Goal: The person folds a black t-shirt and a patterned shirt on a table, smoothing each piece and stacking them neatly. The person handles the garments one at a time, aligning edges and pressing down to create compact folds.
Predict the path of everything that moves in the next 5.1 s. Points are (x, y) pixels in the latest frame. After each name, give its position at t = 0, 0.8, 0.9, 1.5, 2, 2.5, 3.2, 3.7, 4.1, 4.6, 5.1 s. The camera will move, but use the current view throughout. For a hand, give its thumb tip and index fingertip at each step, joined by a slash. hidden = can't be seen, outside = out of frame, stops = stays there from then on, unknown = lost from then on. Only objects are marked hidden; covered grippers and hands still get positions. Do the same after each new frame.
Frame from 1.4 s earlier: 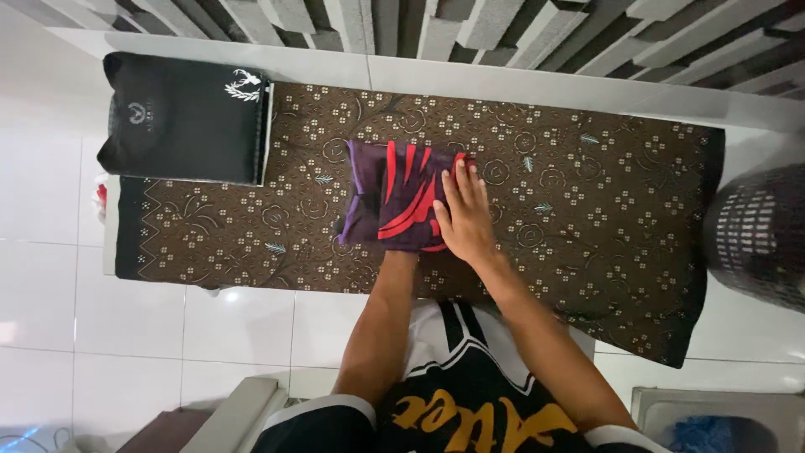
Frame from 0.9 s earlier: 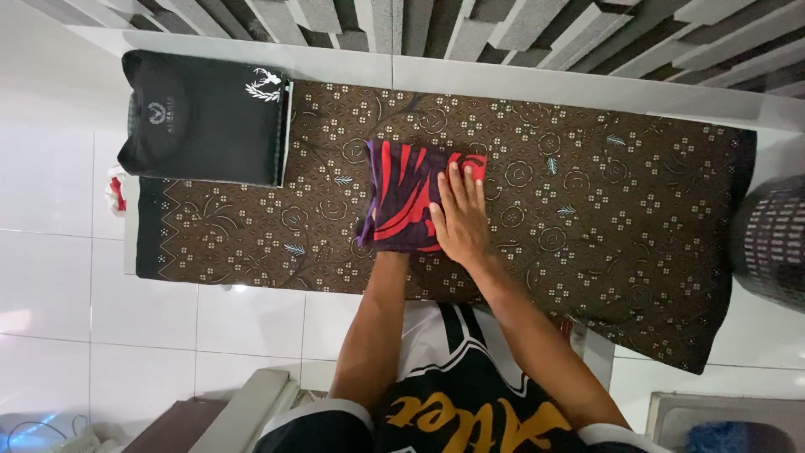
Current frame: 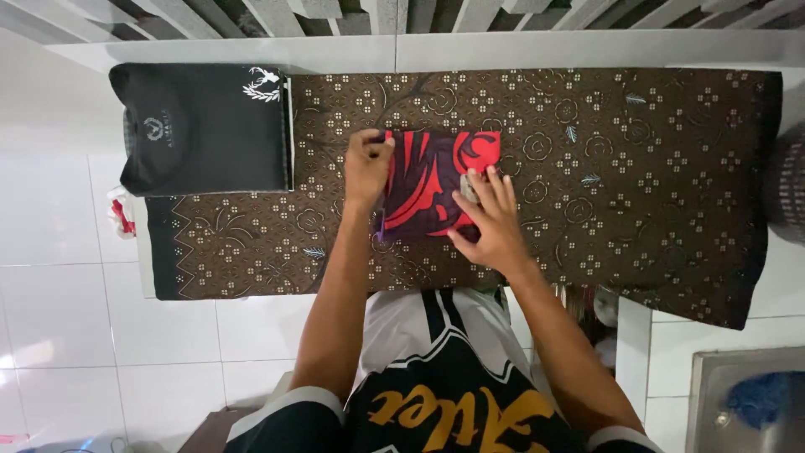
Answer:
purple and red patterned shirt: (438, 184) (455, 184) (451, 188) (456, 191) (458, 194) (433, 185) (436, 173) (437, 176) (442, 179) (438, 181) (427, 187)
left hand: (393, 143)/(378, 134) (445, 192)/(419, 158) (447, 191)/(423, 156) (439, 181)/(416, 148) (439, 187)/(419, 155) (395, 242)/(392, 236) (379, 227)/(385, 227) (376, 234)/(384, 239) (428, 202)/(420, 177) (436, 199)/(412, 170) (433, 185)/(406, 150)
right hand: (447, 231)/(452, 192) (505, 239)/(513, 201) (482, 242)/(483, 204) (471, 191)/(488, 148) (496, 175)/(511, 139) (450, 240)/(450, 232) (454, 224)/(455, 227) (473, 228)/(467, 229) (443, 204)/(447, 173) (485, 205)/(509, 174) (455, 179)/(472, 139)

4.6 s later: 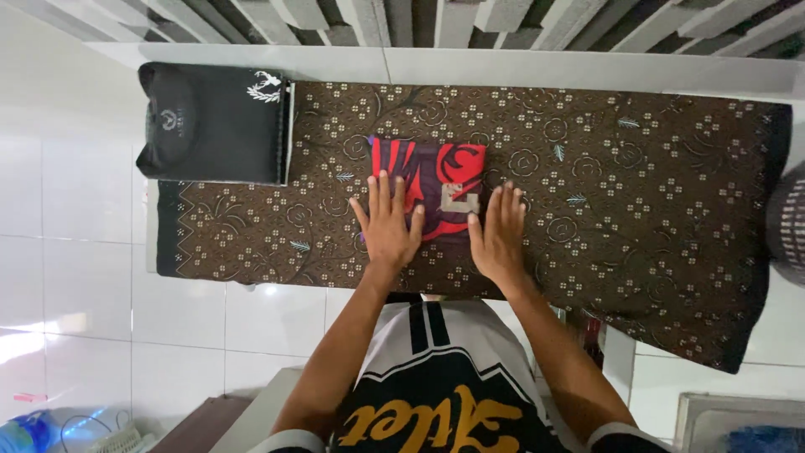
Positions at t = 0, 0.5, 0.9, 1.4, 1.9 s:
left hand: (423, 208)/(402, 179) (422, 195)/(397, 158) (421, 192)/(398, 157) (397, 174)/(374, 142) (396, 201)/(381, 166)
right hand: (471, 217)/(497, 189) (445, 190)/(464, 152) (419, 198)/(424, 169) (419, 214)/(426, 182) (422, 217)/(428, 184)

